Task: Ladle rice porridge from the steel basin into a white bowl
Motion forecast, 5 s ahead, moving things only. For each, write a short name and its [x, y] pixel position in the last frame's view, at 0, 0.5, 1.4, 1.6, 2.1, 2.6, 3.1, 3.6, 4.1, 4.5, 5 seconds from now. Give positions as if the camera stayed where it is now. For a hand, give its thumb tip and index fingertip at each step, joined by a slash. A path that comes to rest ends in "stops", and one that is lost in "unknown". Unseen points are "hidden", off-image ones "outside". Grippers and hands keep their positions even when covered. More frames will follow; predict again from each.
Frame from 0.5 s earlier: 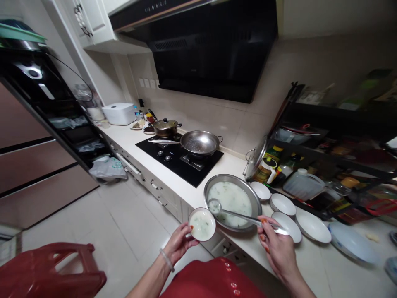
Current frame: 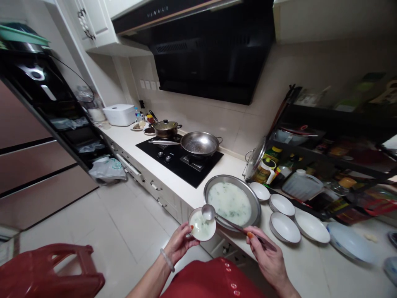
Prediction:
steel ladle: [236, 226] [248, 218] [249, 220] [249, 219] [251, 220] [251, 221] [252, 221] [252, 221] [245, 221] [237, 232] [244, 217]
right hand: [250, 236]/[246, 231] [262, 223]/[260, 221] [261, 222]/[259, 221] [262, 222]/[261, 221] [264, 222]/[263, 221] [265, 223]/[264, 223] [266, 224]/[264, 223] [266, 223]/[265, 222] [262, 225]/[259, 222] [252, 245]/[249, 239] [255, 224]/[252, 220]

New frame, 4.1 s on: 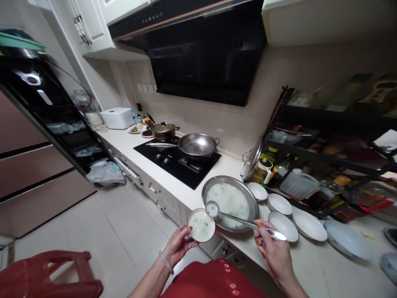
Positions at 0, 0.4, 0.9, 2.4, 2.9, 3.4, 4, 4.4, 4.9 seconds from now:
steel ladle: [242, 221] [234, 233] [241, 218] [246, 216] stops
right hand: [259, 224]/[256, 222] [249, 245]/[245, 239] [252, 224]/[249, 220] [257, 220]/[255, 219] [258, 219]/[256, 218] [261, 219]/[259, 218] stops

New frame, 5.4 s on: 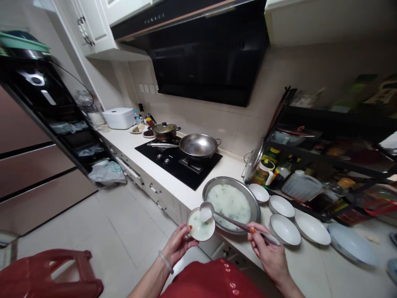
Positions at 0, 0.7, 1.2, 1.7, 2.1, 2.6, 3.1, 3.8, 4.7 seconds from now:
steel ladle: [238, 223] [246, 216] [249, 217] [250, 217] [250, 218] [245, 216] [235, 229] [247, 219] [250, 218]
right hand: [252, 231]/[248, 226] [257, 219]/[255, 218] [261, 218]/[260, 218] [263, 220]/[262, 219] [263, 220]/[262, 220] [262, 221]/[260, 218] [252, 241]/[248, 236] [258, 222]/[256, 220] [263, 220]/[262, 219]

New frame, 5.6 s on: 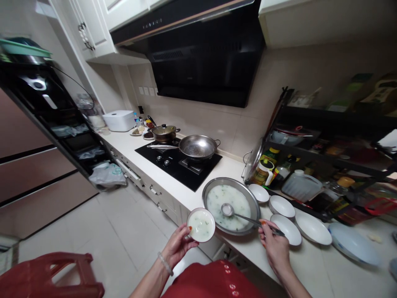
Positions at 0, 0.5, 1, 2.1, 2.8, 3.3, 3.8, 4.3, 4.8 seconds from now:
steel ladle: [250, 219] [241, 224] [243, 222] [251, 222] [253, 219] [256, 218] stops
right hand: [262, 221]/[261, 221] [256, 230]/[253, 225] [259, 230]/[256, 225] [260, 224]/[259, 222] [264, 221]/[263, 220] [267, 221]/[266, 220] [266, 222]/[265, 220] [265, 221]/[265, 220] [269, 219]/[268, 219]

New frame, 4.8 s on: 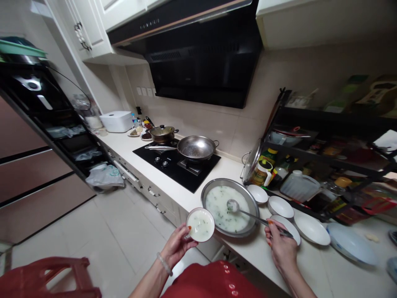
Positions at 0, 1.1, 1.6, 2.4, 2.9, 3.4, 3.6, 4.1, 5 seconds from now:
steel ladle: [256, 218] [245, 227] [252, 218] [249, 218] [254, 218] [254, 218] [254, 218] [254, 218] [244, 218]
right hand: [268, 221]/[267, 220] [252, 231]/[248, 228] [261, 225]/[259, 221] [260, 222]/[258, 220] [265, 221]/[264, 220] [266, 220]/[265, 220] [267, 221]/[265, 220] [267, 222]/[265, 221] [261, 223]/[258, 219]

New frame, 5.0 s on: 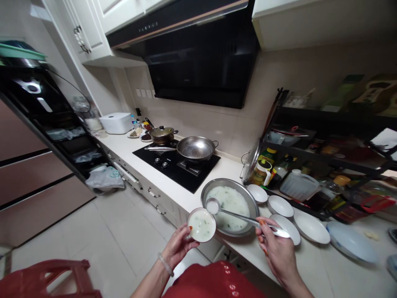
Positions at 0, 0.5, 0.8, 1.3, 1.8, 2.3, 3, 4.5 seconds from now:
steel ladle: [244, 218] [233, 226] [246, 217] [248, 221] [251, 220] [251, 220] [249, 218] [248, 221]
right hand: [260, 222]/[258, 218] [247, 238]/[244, 234] [261, 223]/[258, 219] [259, 224]/[257, 222] [263, 221]/[262, 221] [263, 221]/[262, 221] [264, 221]/[263, 219] [260, 225]/[258, 222]

